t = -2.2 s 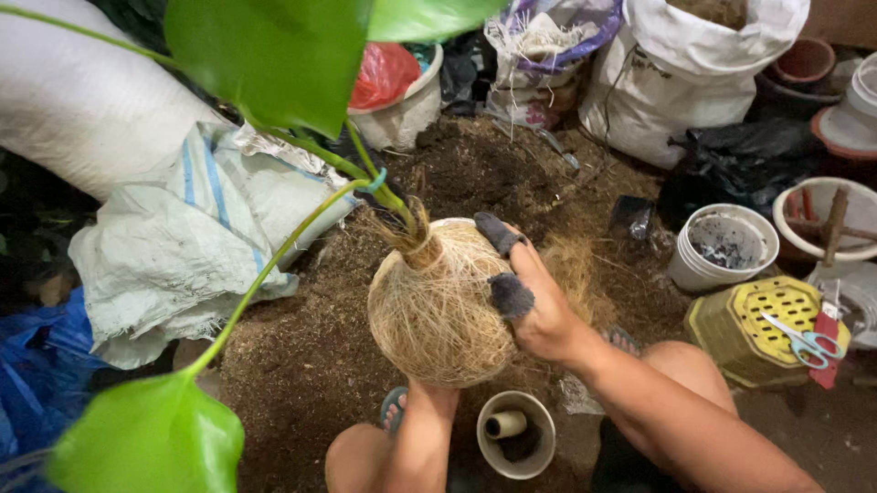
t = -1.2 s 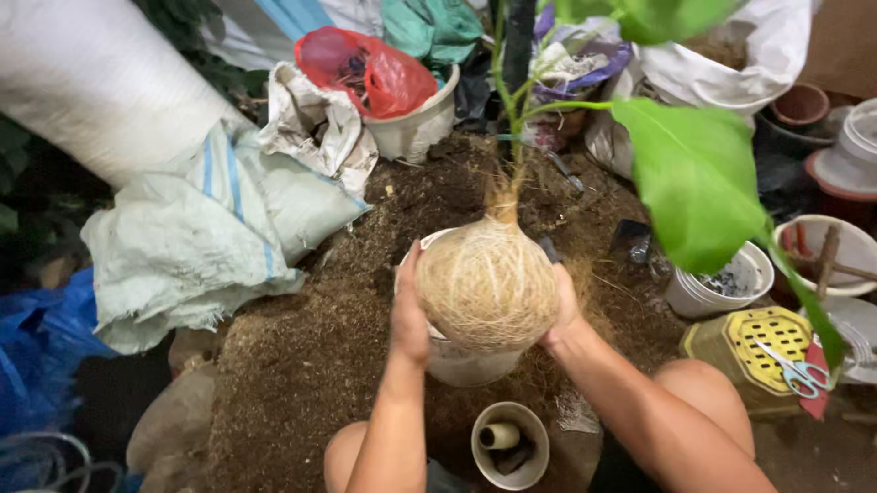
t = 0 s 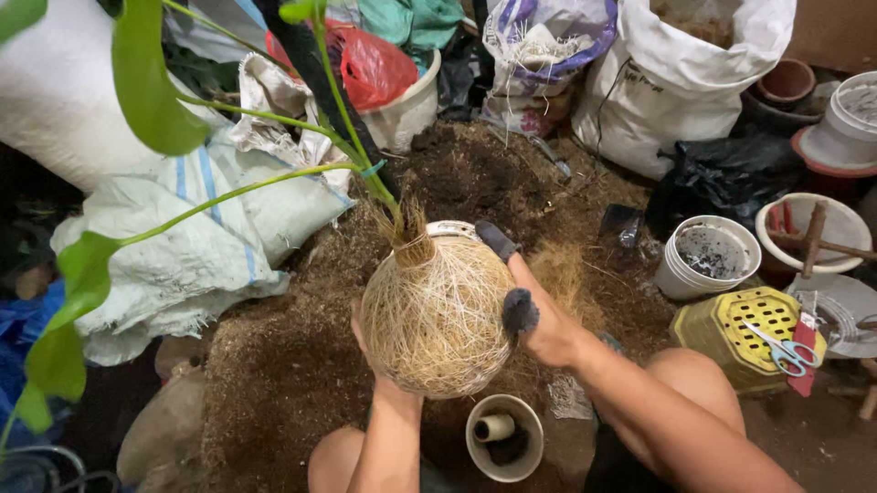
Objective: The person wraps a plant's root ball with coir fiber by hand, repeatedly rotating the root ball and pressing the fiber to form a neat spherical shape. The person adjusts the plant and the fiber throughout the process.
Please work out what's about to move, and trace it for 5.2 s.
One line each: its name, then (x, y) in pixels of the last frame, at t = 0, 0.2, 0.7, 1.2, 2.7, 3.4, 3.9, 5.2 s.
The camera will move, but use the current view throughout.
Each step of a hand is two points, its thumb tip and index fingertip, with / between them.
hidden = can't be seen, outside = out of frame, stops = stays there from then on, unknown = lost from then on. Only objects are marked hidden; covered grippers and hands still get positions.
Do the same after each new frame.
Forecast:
leafy plant with coir-wrapped root ball: (438, 312) (442, 315) (457, 332) (463, 334) (450, 312) (442, 309) (436, 304) (427, 264)
left hand: (354, 303)/(402, 274) (360, 305)/(404, 277) (377, 300)/(426, 281) (385, 303)/(439, 289) (394, 298)/(443, 276) (391, 298)/(438, 275) (396, 297)/(440, 272) (380, 287)/(422, 258)
right hand: (507, 305)/(488, 231) (551, 249)/(485, 226) (520, 243)/(476, 257) (520, 223)/(473, 257) (515, 226)/(479, 251) (498, 251)/(478, 228) (518, 252)/(481, 241) (535, 216)/(489, 217)

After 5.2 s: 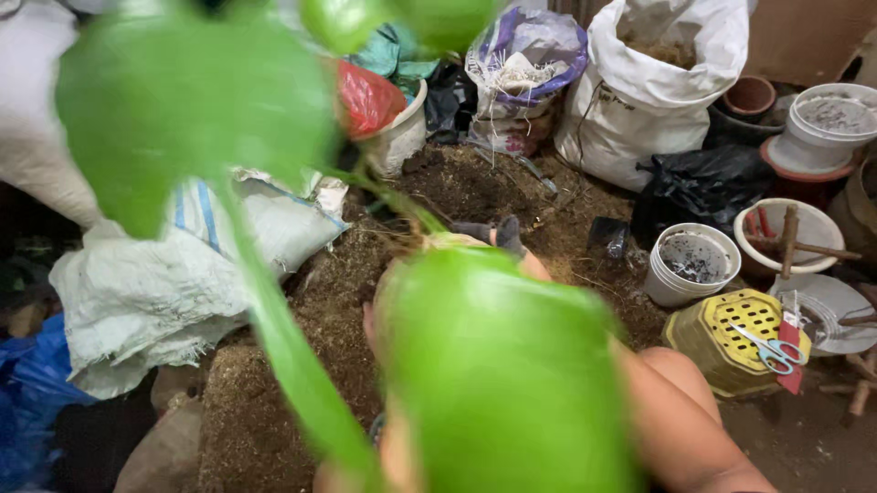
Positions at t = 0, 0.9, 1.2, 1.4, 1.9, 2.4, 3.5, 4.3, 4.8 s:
leafy plant with coir-wrapped root ball: (418, 274) (438, 301) (457, 311) (454, 321) (452, 316) (448, 316) (427, 310) (434, 304) (420, 299)
left hand: (374, 298)/(413, 269) (361, 325)/(398, 289) (357, 307)/(418, 286) (384, 302)/(417, 282) (414, 319)/(438, 297) (411, 317)/(438, 293) (405, 318)/(433, 289) (384, 320)/(417, 289) (383, 329)/(416, 295)
right hand: (518, 222)/(475, 227) (513, 249)/(465, 262) (521, 254)/(474, 271) (520, 243)/(461, 271) (532, 219)/(477, 238) (514, 245)/(485, 238) (504, 256)/(459, 252) (517, 235)/(466, 247) (505, 262)/(468, 269)

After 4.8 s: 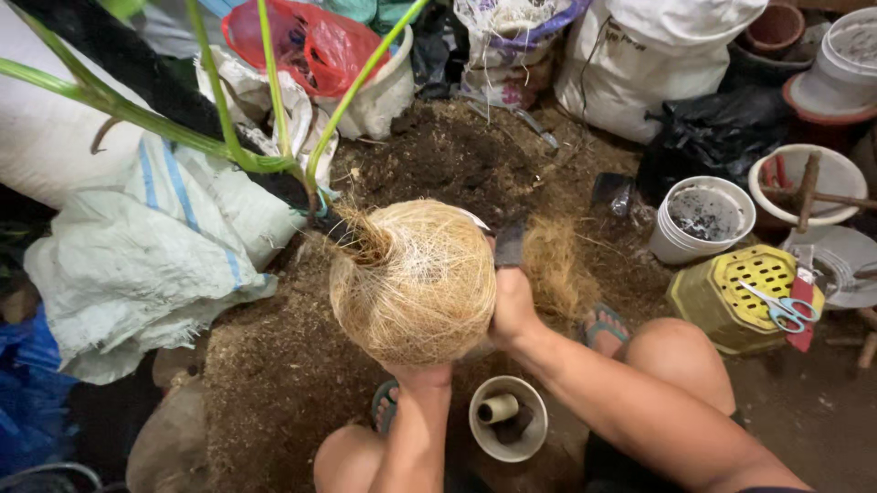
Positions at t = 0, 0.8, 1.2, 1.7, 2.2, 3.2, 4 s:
leafy plant with coir-wrapped root ball: (412, 281) (439, 299) (429, 298) (422, 293) (412, 289) (434, 288) (468, 282)
left hand: (374, 313)/(408, 276) (394, 295)/(432, 272) (382, 305)/(419, 278) (375, 306)/(404, 273) (383, 311)/(395, 277) (379, 303)/(408, 272) (480, 290)/(400, 218)
right hand: (502, 239)/(463, 247) (518, 224)/(459, 213) (477, 258)/(470, 217) (471, 269)/(468, 204) (440, 303)/(483, 210) (527, 217)/(447, 233) (510, 252)/(469, 248)

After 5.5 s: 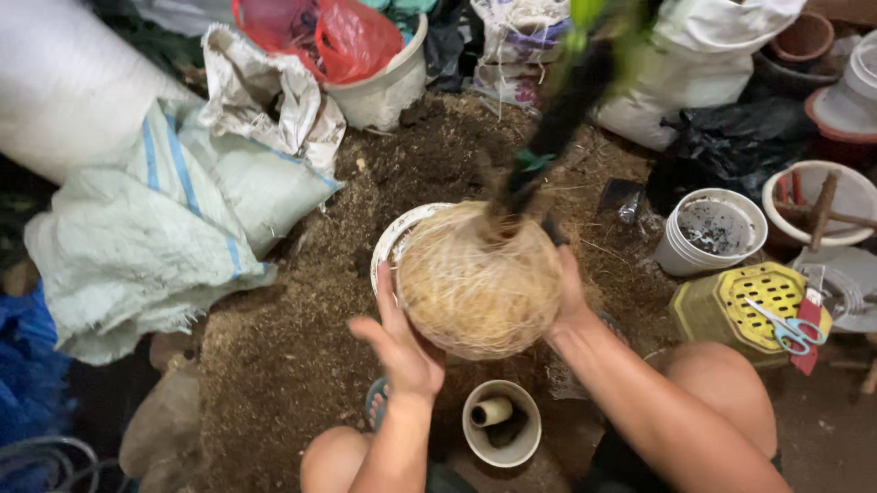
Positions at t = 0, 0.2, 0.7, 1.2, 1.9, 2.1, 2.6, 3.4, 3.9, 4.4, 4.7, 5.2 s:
leafy plant with coir-wrapped root ball: (480, 279) (464, 289) (453, 291) (440, 287) (419, 277) (418, 280) (462, 278) (449, 274) (440, 286) (427, 291) (416, 291) (400, 291)
left hand: (387, 321)/(395, 260) (381, 298)/(429, 267) (419, 322)/(431, 282) (372, 311)/(405, 266) (346, 314)/(385, 261) (345, 314)/(381, 261) (350, 288)/(413, 252) (365, 291)/(399, 249) (382, 297)/(415, 256) (375, 303)/(412, 257) (366, 310)/(402, 258) (360, 305)/(403, 256)
right hand: (544, 234)/(504, 235) (550, 219)/(485, 241) (545, 246)/(503, 231) (471, 305)/(507, 211) (498, 246)/(466, 196) (496, 257)/(470, 199) (548, 210)/(466, 218) (545, 205)/(481, 222) (495, 246)/(453, 182) (436, 269)/(456, 237) (428, 301)/(436, 216) (398, 321)/(445, 214)

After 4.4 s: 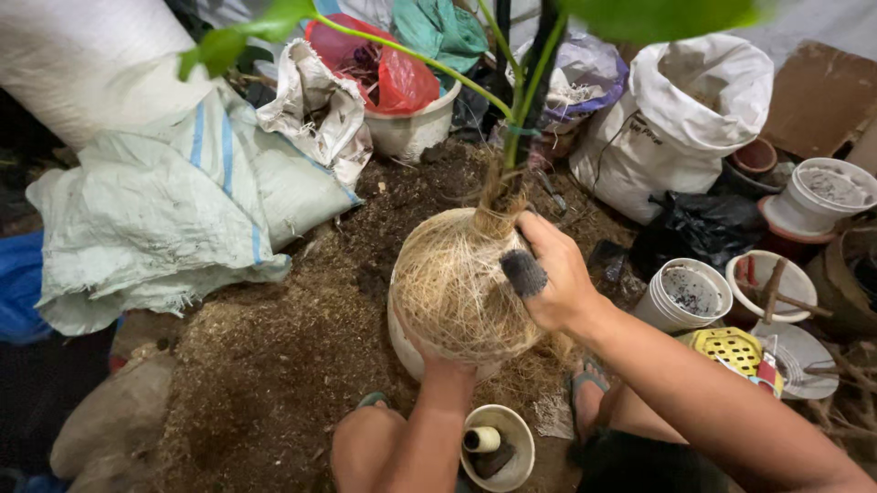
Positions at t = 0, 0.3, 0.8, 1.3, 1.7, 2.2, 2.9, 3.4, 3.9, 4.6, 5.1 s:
leafy plant with coir-wrapped root ball: (463, 285) (456, 282) (442, 279) (434, 278) (439, 280) (443, 283) (484, 297) (514, 287) (510, 280) (475, 290) (485, 314)
left hand: (401, 297)/(441, 259) (391, 302)/(431, 260) (392, 293)/(436, 255) (381, 288)/(425, 254) (383, 294)/(427, 258) (392, 285)/(440, 258) (420, 286)/(470, 272) (463, 253)/(445, 220) (449, 223)/(441, 208) (387, 285)/(426, 262) (401, 289)/(441, 271)
right hand: (497, 252)/(506, 234) (497, 272)/(502, 208) (463, 290)/(503, 211) (488, 279)/(497, 197) (462, 300)/(497, 211) (560, 257)/(521, 205) (567, 236)/(499, 244) (543, 247)/(522, 240) (579, 252)/(516, 250) (555, 289)/(525, 231) (538, 271)/(501, 234)

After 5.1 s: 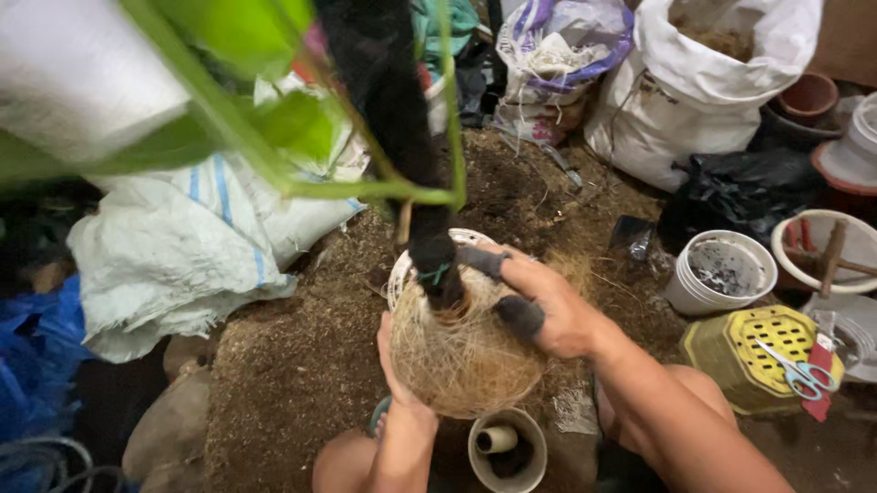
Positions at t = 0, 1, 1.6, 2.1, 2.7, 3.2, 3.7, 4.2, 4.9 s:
leafy plant with coir-wrapped root ball: (463, 340) (484, 328) (462, 318) (461, 330) (487, 312) (462, 323) (498, 318) (472, 317) (462, 305)
left hand: (383, 316)/(427, 290) (380, 297)/(419, 272) (364, 333)/(411, 296) (381, 321)/(426, 293) (379, 311)/(437, 283) (377, 320)/(427, 290) (398, 328)/(427, 285) (417, 324)/(443, 296) (388, 302)/(424, 271)
right hand: (500, 303)/(471, 257) (531, 265)/(498, 270) (548, 258)/(481, 266) (544, 255)/(490, 262) (548, 266)/(508, 262) (549, 268)/(495, 282) (529, 271)/(495, 269) (536, 276)/(496, 277) (557, 264)/(483, 266)

